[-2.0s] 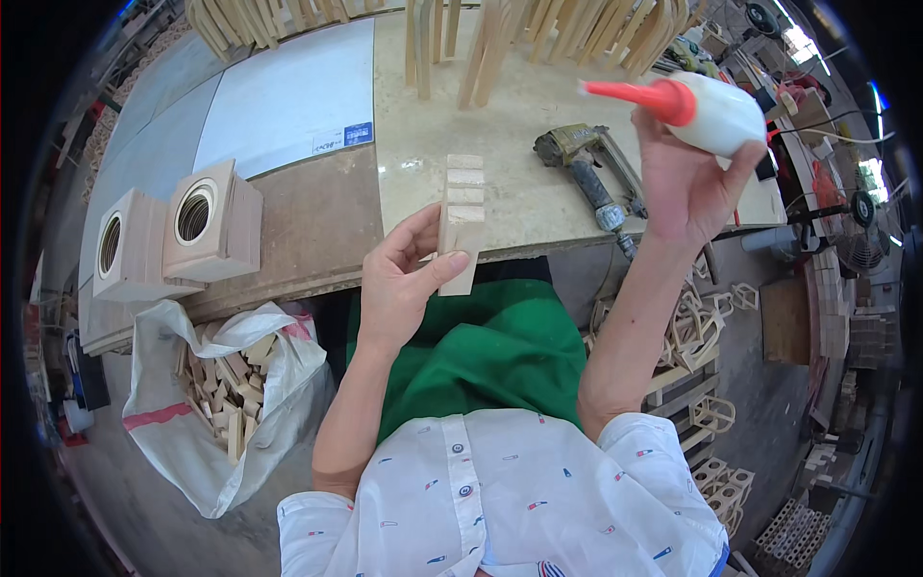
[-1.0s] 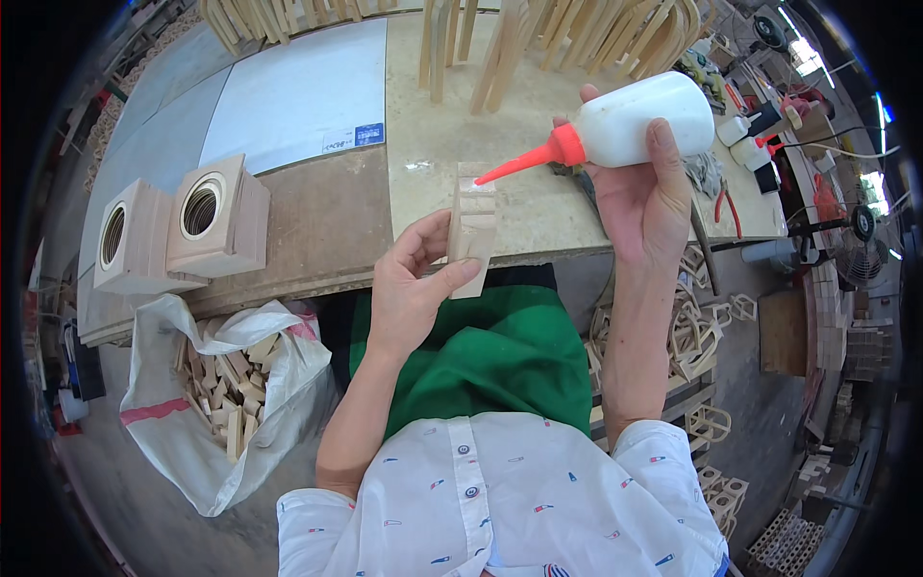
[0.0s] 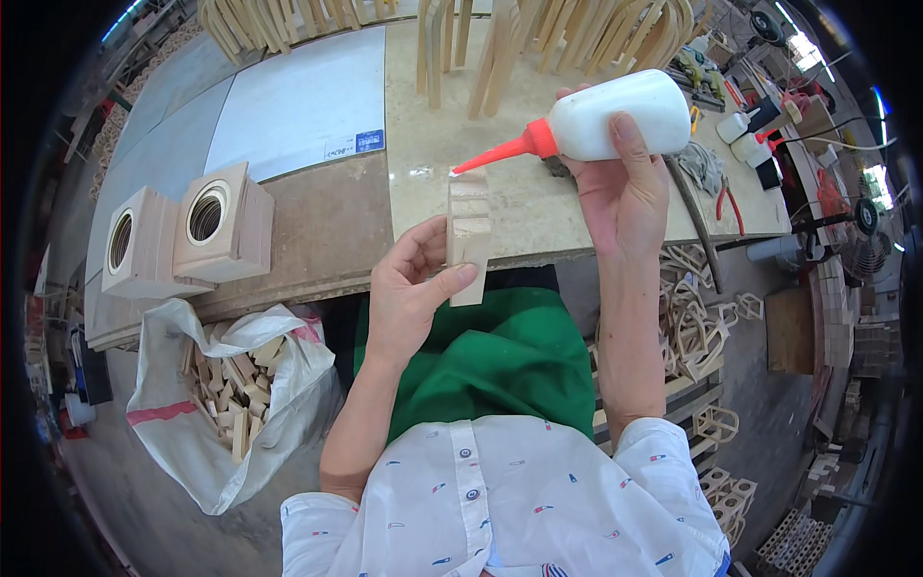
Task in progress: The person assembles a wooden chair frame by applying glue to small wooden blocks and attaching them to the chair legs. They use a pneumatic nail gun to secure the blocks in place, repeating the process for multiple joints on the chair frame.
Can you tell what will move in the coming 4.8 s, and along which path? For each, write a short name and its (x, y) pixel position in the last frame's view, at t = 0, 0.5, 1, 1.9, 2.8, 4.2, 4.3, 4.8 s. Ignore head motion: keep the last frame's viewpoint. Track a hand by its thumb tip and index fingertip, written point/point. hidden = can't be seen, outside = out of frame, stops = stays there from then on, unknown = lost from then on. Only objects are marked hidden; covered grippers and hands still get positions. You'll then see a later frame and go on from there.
white glue bottle with red nozzle: (610, 120) (605, 121) (603, 126) (600, 136) (601, 153) (630, 171) (635, 172) (599, 177)
stack of small wooden blocks: (467, 238) (466, 238) (463, 235) (457, 229) (454, 226) (428, 207) (428, 201) (431, 186)

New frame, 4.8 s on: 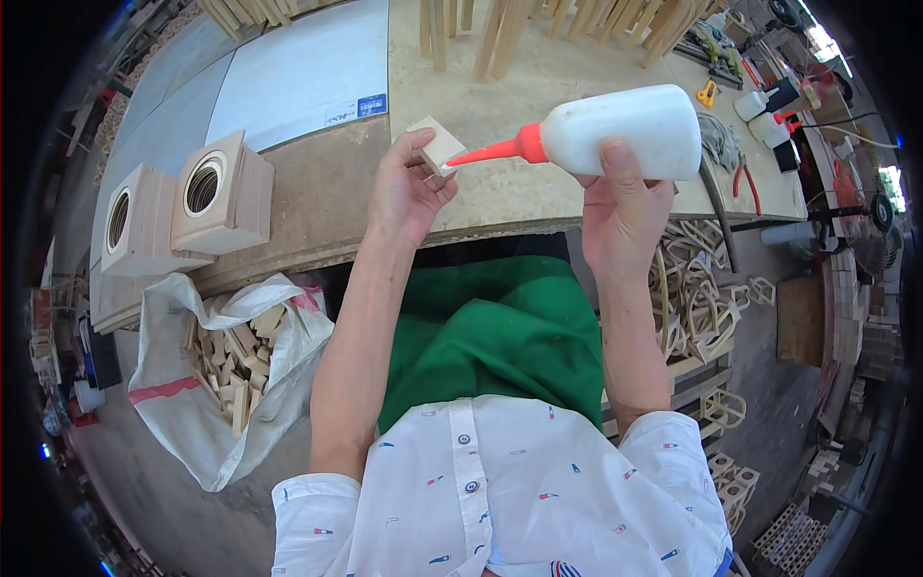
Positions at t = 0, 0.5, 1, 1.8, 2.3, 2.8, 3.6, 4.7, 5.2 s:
white glue bottle with red nozzle: (613, 134) (618, 136) (611, 145) (614, 151) (628, 152) (627, 156) (626, 161) (617, 152) (692, 164)
stack of small wooden blocks: (434, 147) (431, 152) (416, 150) (424, 153) (423, 152) (426, 149) (423, 150) (428, 156) (362, 183)
left hand: (424, 130)/(435, 143) (421, 133)/(431, 145) (406, 130)/(428, 140) (416, 133)/(437, 145) (410, 132)/(429, 143) (416, 129)/(438, 143) (408, 131)/(428, 144) (413, 135)/(431, 144) (342, 176)/(357, 167)
right hand: (610, 137)/(618, 109) (596, 141)/(612, 118) (590, 144)/(593, 116) (567, 146)/(581, 118) (580, 145)/(597, 120) unknown

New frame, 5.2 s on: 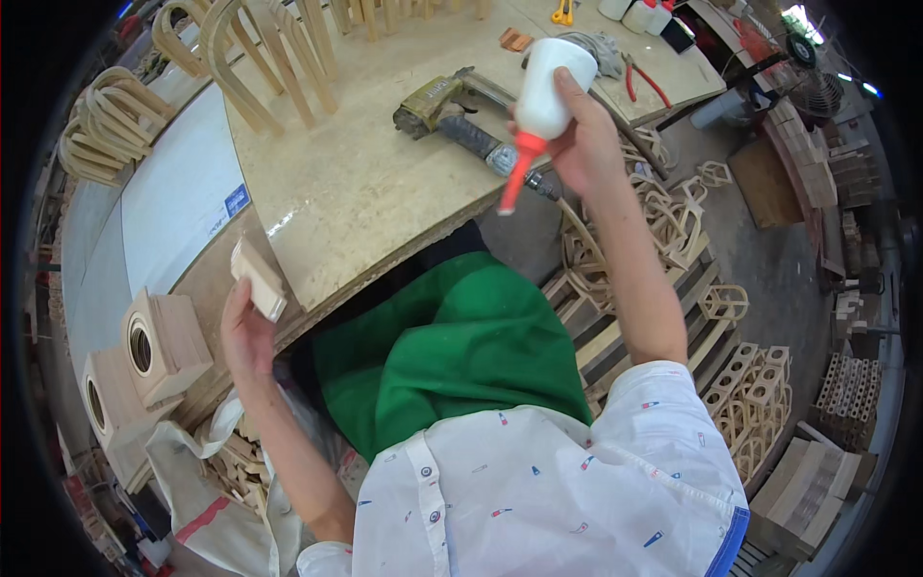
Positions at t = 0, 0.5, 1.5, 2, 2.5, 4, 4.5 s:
white glue bottle with red nozzle: (548, 98) (576, 87) (571, 97) stops
stack of small wooden blocks: (258, 277) (255, 293) (245, 281) (248, 277) (245, 278) (239, 291) (239, 291)
arched wooden chair frame: (267, 50) (267, 50) (243, 44) (225, 19) (233, 107) (294, 147) (298, 142)
small wooden block: hidden hidden hidden hidden hidden (390, 239) (381, 220)
left hand: (237, 282)/(248, 264) (245, 292)/(246, 286) (262, 300)/(228, 280) (261, 295)/(230, 273) (251, 297)/(221, 271) (287, 240)/(289, 235) (329, 238)/(324, 216)
right hand: (562, 72)/(538, 75) (564, 90)/(580, 82) (268, 23)/(299, 6) outside (317, 24)/(341, 15) (408, 229)/(401, 216) (395, 215)/(391, 203)

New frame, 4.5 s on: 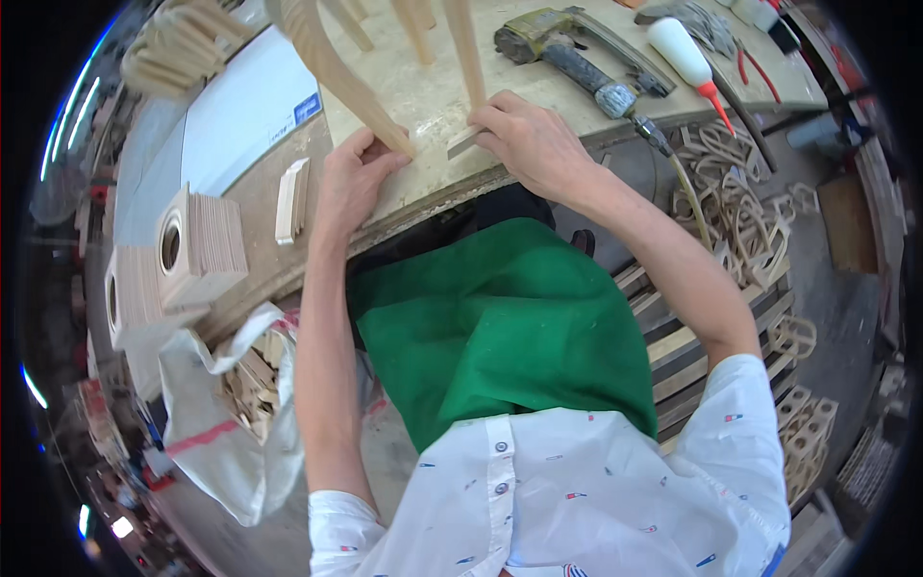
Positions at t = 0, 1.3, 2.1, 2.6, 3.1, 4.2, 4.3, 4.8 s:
green pneumatic nail gun: (577, 55) (577, 55) (577, 55) (577, 55) (582, 49) (523, 209) stops
small wooden block: (466, 141) (447, 141) (449, 142) (458, 131) (471, 123) stops
left hand: (403, 156)/(401, 133) (436, 170)/(438, 134) (438, 165)/(432, 152) (441, 160)/(442, 137) stops
right hand: (483, 138)/(480, 125) (460, 139)/(457, 125) (461, 140)/(458, 126) (476, 117)/(471, 104) (555, 54)/(575, 37) (541, 196)/(520, 201) stops

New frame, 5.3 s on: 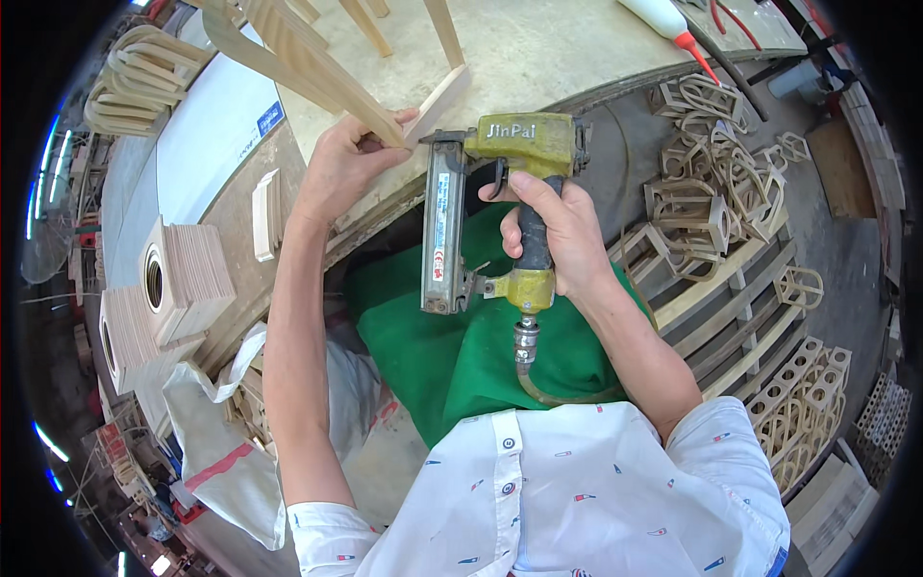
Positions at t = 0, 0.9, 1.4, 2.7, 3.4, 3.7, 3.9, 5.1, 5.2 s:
arched wooden chair frame: (339, 50) (335, 45) (304, 29) (327, 33) (345, 32) (365, 49) (362, 56) (349, 50) (351, 50)
green pneumatic nail gun: (505, 192) (507, 185) (557, 134) (587, 94) (571, 80) (618, 41) (557, 112) (548, 119) (550, 119)
left hand: (407, 153)/(407, 123) (399, 159)/(404, 123) (425, 89)/(423, 60) (442, 93)/(445, 72) (451, 93)/(452, 67) stops
right hand: (521, 174)/(500, 183) (520, 171)/(497, 179) (574, 113)/(548, 119) (606, 85)/(583, 85) (567, 68)/(555, 76) (614, 78)/(596, 48) (590, 134)/(547, 86) (556, 145)/(530, 111) (556, 147)/(528, 111)

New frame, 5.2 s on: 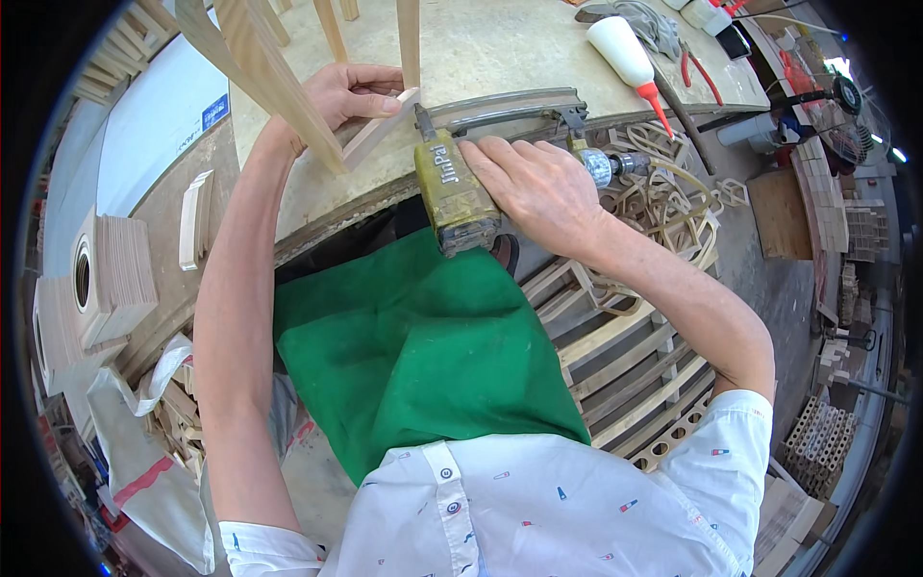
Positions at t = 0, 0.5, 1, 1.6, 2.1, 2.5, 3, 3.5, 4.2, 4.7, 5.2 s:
arched wooden chair frame: (310, 50) (315, 45) (318, 22) (336, 14) (306, 31) (286, 39) (286, 39) (285, 33) (282, 30) stops
green pneumatic nail gun: (493, 154) (498, 147) (526, 46) (510, 53) stops
small wooden block: (379, 127) (381, 126) (390, 122) (396, 117) (366, 72) (364, 71) (364, 71) (382, 59) stops
small wooden block: hidden hidden hidden hidden hidden (185, 222) (351, 202) (367, 146) (356, 144) stops
left hand: (397, 108)/(405, 82) (400, 103)/(407, 83) (256, 135)/(227, 101) (283, 125)/(266, 119) (204, 226)/(185, 218) (194, 227)/(185, 230) (290, 196)/(278, 173) (332, 172)/(335, 146) (340, 174)/(341, 137) (342, 178)/(349, 131) (341, 173)/(351, 136)
right hand: (494, 183)/(472, 144) (502, 171)/(482, 133) (523, 6)/(524, 26) (382, 146)/(395, 91) (387, 85)/(390, 61) (407, 70)/(413, 32) (384, 185)/(370, 166) (390, 132)/(382, 121) (380, 128)/(366, 119) stops

